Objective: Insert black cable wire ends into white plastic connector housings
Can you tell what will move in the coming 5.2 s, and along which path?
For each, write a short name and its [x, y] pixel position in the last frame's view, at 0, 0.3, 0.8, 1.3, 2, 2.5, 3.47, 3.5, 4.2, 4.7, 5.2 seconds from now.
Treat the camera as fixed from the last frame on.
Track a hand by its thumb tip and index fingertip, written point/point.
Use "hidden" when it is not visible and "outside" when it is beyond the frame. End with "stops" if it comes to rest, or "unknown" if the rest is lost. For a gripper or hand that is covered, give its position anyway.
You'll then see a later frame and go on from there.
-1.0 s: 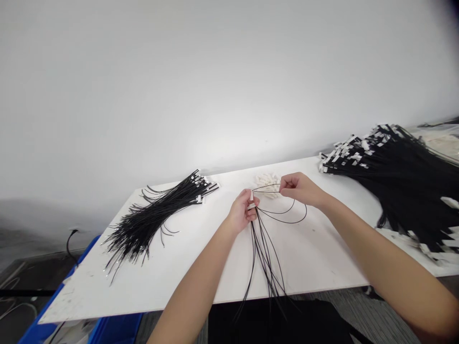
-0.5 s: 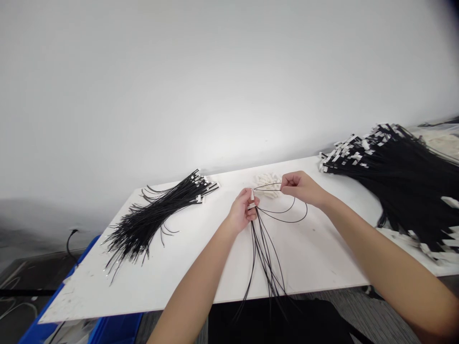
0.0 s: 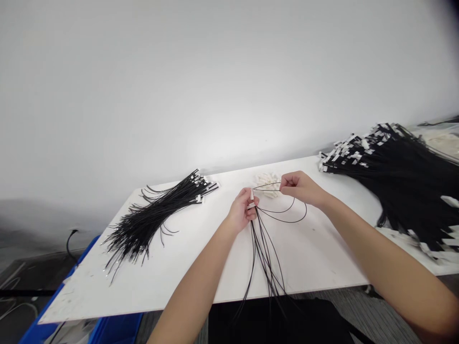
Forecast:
right hand: [284, 192]/[286, 193] [284, 190]/[284, 192] [274, 189]/[276, 189] [271, 192]/[268, 192] [271, 191]/[267, 190] [264, 214]/[269, 217] [259, 220]/[261, 218] [259, 220]/[261, 218] [258, 239]/[266, 234] [269, 231]/[266, 233] [261, 219]/[263, 221]

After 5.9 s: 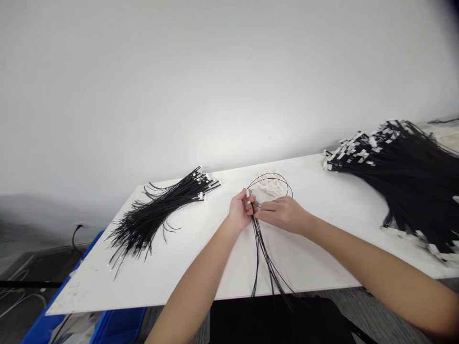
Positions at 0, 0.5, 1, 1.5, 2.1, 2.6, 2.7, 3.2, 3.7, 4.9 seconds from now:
left hand: [248, 188]/[249, 194] [247, 188]/[250, 193] [249, 189]/[251, 194] [251, 188]/[252, 191] [250, 188]/[251, 191] [250, 188]/[252, 191] [251, 187]/[252, 192] [254, 189]/[253, 195] [260, 193]/[257, 197] [258, 191]/[257, 196]
right hand: [268, 210]/[263, 217] [266, 208]/[261, 207] [301, 161]/[293, 167] [280, 180]/[279, 181] [281, 185]/[280, 187] [281, 186]/[279, 189] [282, 186]/[279, 189] [278, 186]/[276, 185] [272, 192]/[271, 195] [267, 208]/[267, 213]

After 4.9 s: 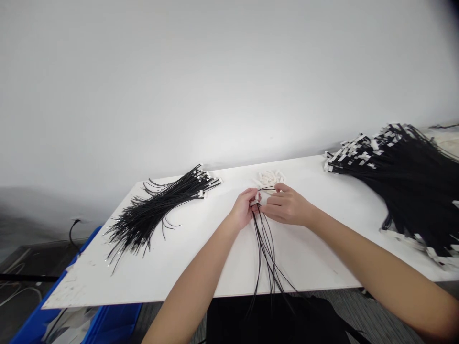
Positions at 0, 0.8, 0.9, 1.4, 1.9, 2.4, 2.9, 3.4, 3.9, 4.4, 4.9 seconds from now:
right hand: [267, 207]/[267, 212] [296, 165]/[293, 170] [308, 158]/[303, 166] [296, 163]/[291, 160] [280, 189]/[292, 195] [280, 191]/[291, 197] [279, 191]/[289, 197] [280, 190]/[294, 193] [274, 190]/[276, 191] [271, 194]/[273, 193] [268, 213]/[267, 214]

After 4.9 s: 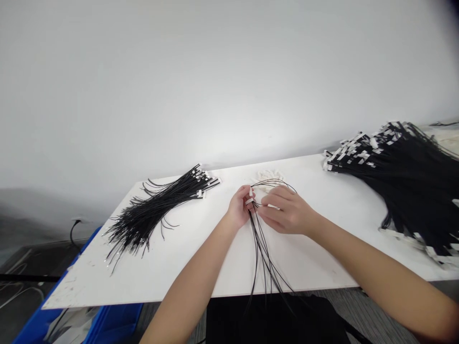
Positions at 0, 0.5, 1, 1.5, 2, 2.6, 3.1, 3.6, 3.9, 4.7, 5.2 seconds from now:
right hand: [266, 212]/[265, 214] [260, 214]/[258, 212] [257, 211]/[257, 209] [261, 205]/[257, 207] [275, 178]/[274, 178] [338, 142]/[316, 150] [270, 191]/[270, 191] stops

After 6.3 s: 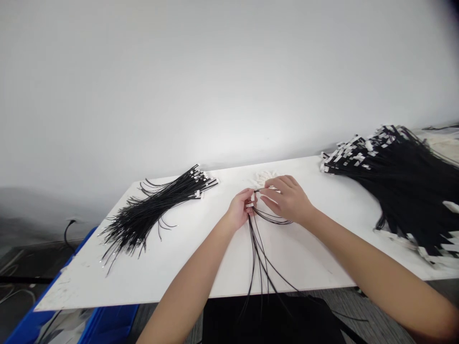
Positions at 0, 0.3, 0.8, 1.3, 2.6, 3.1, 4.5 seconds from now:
right hand: [267, 197]/[264, 195] [261, 221]/[257, 224] [267, 192]/[269, 192] [321, 149]/[318, 153] [279, 188]/[279, 190] [278, 188]/[279, 191] [279, 183]/[281, 186]

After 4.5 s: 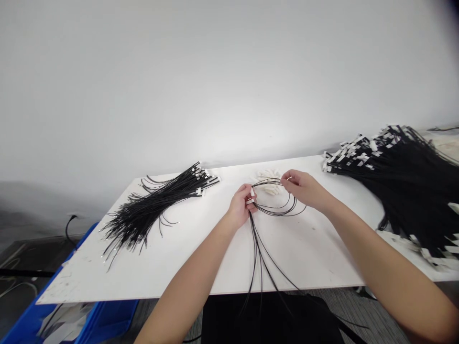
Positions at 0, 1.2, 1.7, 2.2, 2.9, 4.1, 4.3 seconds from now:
right hand: [281, 182]/[283, 185] [301, 159]/[299, 156] [277, 184]/[277, 190] [278, 185]/[280, 191] [278, 187]/[280, 194] [274, 188]/[272, 187] [273, 188]/[270, 188]

